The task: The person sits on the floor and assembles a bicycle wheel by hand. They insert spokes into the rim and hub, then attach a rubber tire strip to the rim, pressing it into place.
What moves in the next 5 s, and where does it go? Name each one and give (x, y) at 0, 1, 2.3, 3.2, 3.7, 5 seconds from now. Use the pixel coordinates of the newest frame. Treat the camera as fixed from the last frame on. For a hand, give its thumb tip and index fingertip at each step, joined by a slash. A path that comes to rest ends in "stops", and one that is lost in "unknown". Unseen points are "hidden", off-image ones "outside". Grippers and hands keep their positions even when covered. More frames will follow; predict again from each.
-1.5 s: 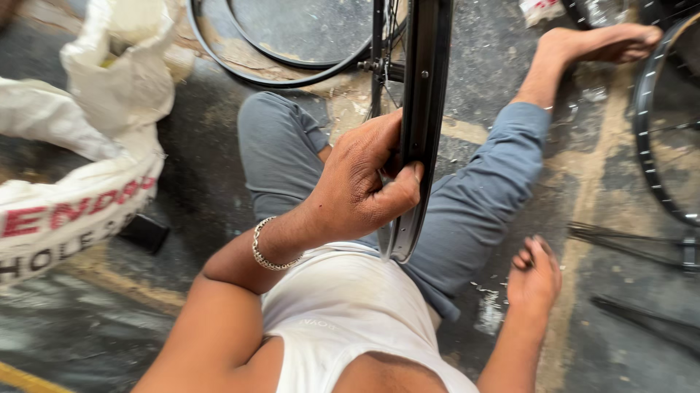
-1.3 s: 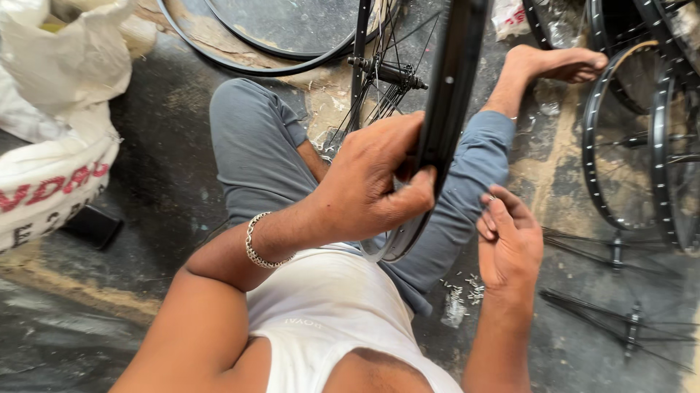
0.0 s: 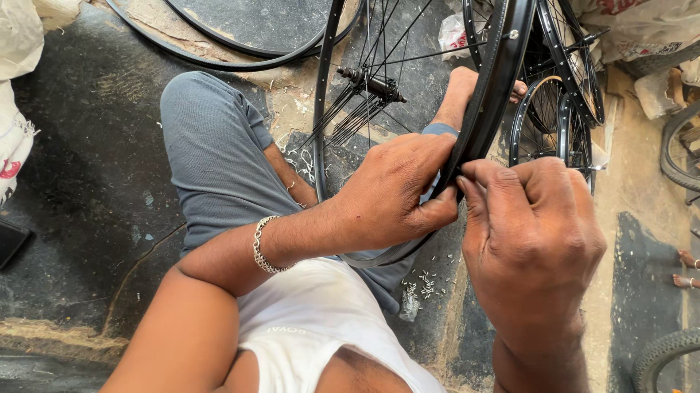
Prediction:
black bicycle wheel with hub and spokes: (399, 90) (392, 90) (396, 91) (405, 91) (413, 93) (401, 102)
small silver spoke nipple: (459, 175) (457, 169) (473, 169) hidden hidden hidden
left hand: (450, 191)/(443, 170) (451, 189)/(445, 164) (460, 174)/(465, 158) (455, 176)/(460, 159) (454, 177)/(458, 162) (446, 178)/(442, 164)
right hand: (460, 179)/(472, 166) (465, 181)/(473, 166) (469, 176)/(491, 168) (470, 184)/(486, 168) (466, 183)/(487, 174) (378, 270)/(370, 267)

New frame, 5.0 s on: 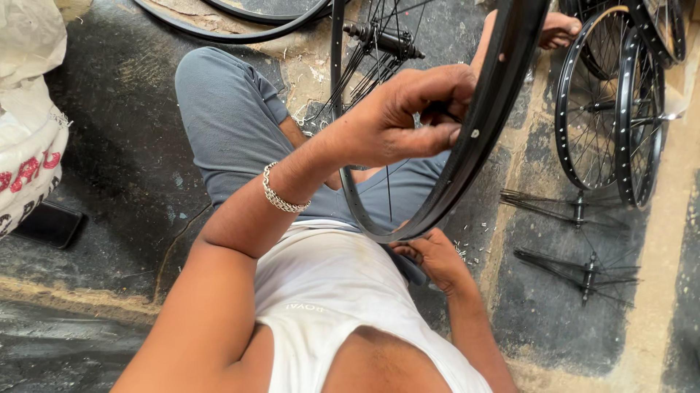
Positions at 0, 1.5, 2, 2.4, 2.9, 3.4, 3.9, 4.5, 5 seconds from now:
black bicycle wheel with hub and spokes: (410, 49) (409, 62) (427, 66) (433, 68) (434, 68) (421, 59) (406, 58) stops
small silver spoke nipple: hidden hidden (530, 233) (466, 227) (450, 220) hidden hidden hidden hidden
left hand: (467, 142)/(465, 123) (426, 197)/(431, 197) (434, 197)/(448, 197) (433, 198)/(444, 200) (434, 197)/(447, 195) (442, 194)/(452, 192) (454, 201)/(461, 183) (450, 217)/(464, 199) (452, 219)/(455, 209)
right hand: (405, 236)/(397, 233) (479, 209)/(475, 192) (524, 232)/(526, 223) (467, 230)/(474, 225) (445, 219)/(463, 216) (453, 214)/(469, 209) (462, 214)/(474, 214) (459, 217)/(476, 215) (458, 217)/(472, 220)

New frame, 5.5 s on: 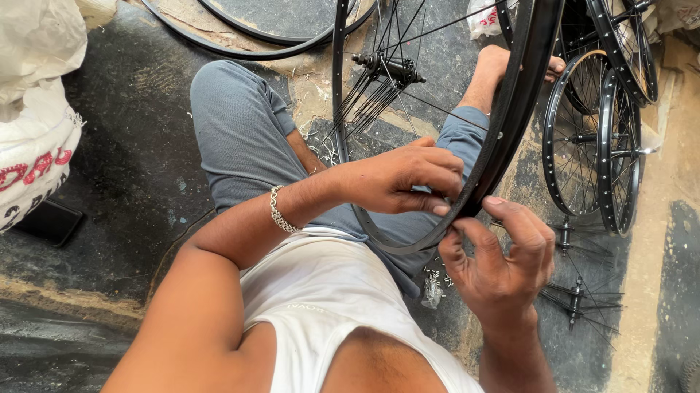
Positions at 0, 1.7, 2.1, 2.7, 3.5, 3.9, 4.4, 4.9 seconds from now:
black bicycle wheel with hub and spokes: (416, 76) (413, 72) (436, 61) (436, 58) (436, 67) (437, 66) (438, 64) (433, 75)
left hand: (444, 223)/(447, 205) (465, 196)/(461, 186) (409, 48)/(392, 50) (417, 111)/(410, 137) (384, 72)/(392, 67) (381, 70)/(394, 66) (394, 97)/(386, 89) (465, 164)/(471, 126)
right hand: (448, 221)/(466, 223) (383, 231)/(396, 212) (448, 176)/(482, 152) (420, 186)/(424, 163) (419, 190)/(412, 180) (419, 186)/(413, 176) (422, 182)/(418, 170) (386, 213)/(384, 211)

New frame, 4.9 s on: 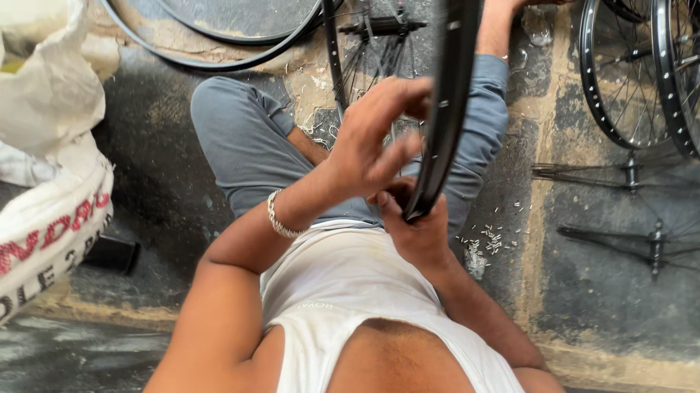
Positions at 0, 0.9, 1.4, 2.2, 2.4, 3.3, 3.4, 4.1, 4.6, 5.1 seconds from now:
black bicycle wheel with hub and spokes: (399, 28) (450, 31) (453, 39) (427, 34) (413, 39) (403, 29) (396, 30) (369, 23) (358, 20) (342, 23)
small silver spoke nipple: hidden hidden hidden hidden hidden (530, 212) (535, 208) (509, 85) outside outside
left hand: (430, 137)/(435, 86) (455, 95)/(446, 98) outside (425, 30)/(427, 28) (400, 25)/(397, 33) (413, 9)/outside (410, 13)/outside (418, 19)/outside (423, 13)/outside (439, 2)/outside
right hand: (383, 197)/(382, 195) (505, 194)/(512, 184) (485, 237)/(491, 223) (480, 237)/(488, 229) (482, 238)/(492, 232) (535, 212)/(537, 207) (541, 206)/(543, 201) (519, 87)/(517, 76) outside outside

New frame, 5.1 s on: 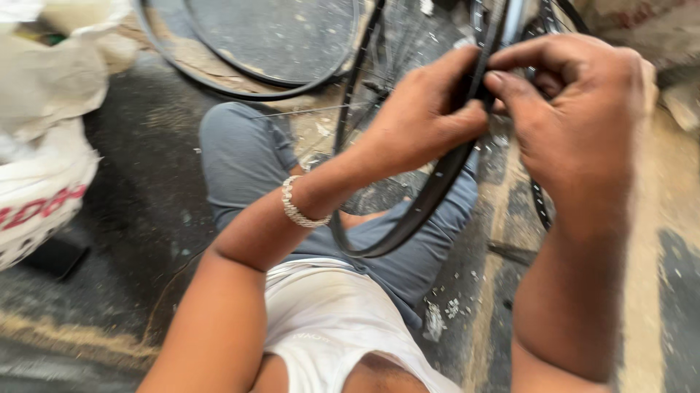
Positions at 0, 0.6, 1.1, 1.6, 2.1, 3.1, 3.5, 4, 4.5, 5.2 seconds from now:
black bicycle wheel with hub and spokes: (416, 100) (401, 84) (397, 83) (395, 84) (390, 85) (398, 77) (401, 75) (399, 78) (399, 81) (422, 99)
left hand: (482, 107)/(479, 81) (509, 98)/(504, 64) (499, 63)/(517, 50) (495, 64)/(506, 66) (495, 65)/(517, 36) (501, 62)/(522, 38) (501, 59)/(525, 47) (496, 62)/(520, 57) (496, 65)/(518, 42) (471, 66)/(483, 63)
right hand: (499, 72)/(501, 60) (521, 55)/(510, 60) (529, 54)/(515, 56) (527, 54)/(526, 45) (518, 57)/(520, 51) (530, 61)/(526, 62) (533, 60)/(525, 82) (528, 63)/(528, 72) (521, 55)/(524, 54) (410, 283)/(397, 275)

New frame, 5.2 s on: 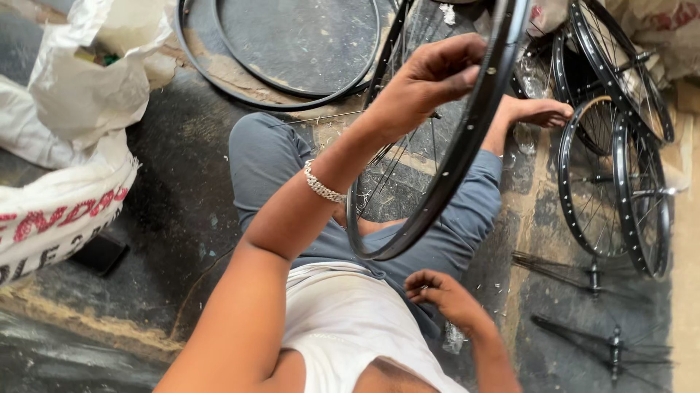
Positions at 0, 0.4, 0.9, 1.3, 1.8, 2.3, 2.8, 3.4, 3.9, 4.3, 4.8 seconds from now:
black bicycle wheel with hub and spokes: (432, 107) (442, 111) (427, 118) (442, 113) (432, 116) (431, 111) (436, 116) (428, 121) (433, 121) (427, 120) (412, 119)
small silver spoke nipple: hidden hidden (428, 278) hidden hidden hidden hidden hidden (502, 188) (486, 186) hidden
left hand: (481, 75)/(493, 73) (480, 78)/(485, 79) (483, 80)/(488, 92) (443, 141)/(452, 104) (432, 177)/(443, 176) (439, 165)/(454, 168) (456, 188)/(444, 176) (488, 198)/(474, 181) (486, 200)/(472, 182) (485, 203)/(470, 186) (483, 210)/(485, 171)
right hand: (423, 291)/(410, 283) (407, 284)/(397, 279) (431, 277)/(424, 272) (454, 223)/(445, 214) (449, 225)/(439, 214) (430, 229)/(424, 213) (431, 234)/(430, 217) (513, 239)/(507, 235) (501, 192)/(515, 189) (487, 189)/(499, 173) (485, 187)/(501, 151)

